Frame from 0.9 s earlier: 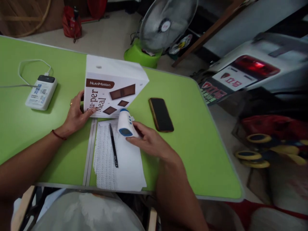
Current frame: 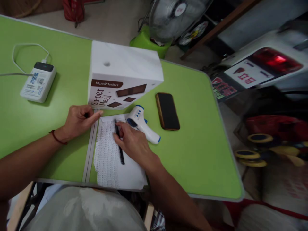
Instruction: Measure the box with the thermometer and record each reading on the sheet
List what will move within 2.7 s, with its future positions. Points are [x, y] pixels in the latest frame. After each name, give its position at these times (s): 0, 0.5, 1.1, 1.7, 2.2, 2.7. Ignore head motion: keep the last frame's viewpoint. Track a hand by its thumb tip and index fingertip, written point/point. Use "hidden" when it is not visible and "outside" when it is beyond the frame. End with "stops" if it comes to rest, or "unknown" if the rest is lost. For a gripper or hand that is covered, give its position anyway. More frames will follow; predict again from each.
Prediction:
black pen: [119, 142] [146, 137] [141, 132] [139, 135] stops
left hand: [103, 111]/[90, 121] [104, 129]/[104, 118] stops
right hand: [114, 134]/[114, 128] [124, 127]/[118, 125] [119, 127]/[117, 127] [119, 127]/[118, 130] [118, 128]/[118, 131] [120, 128]/[120, 131]

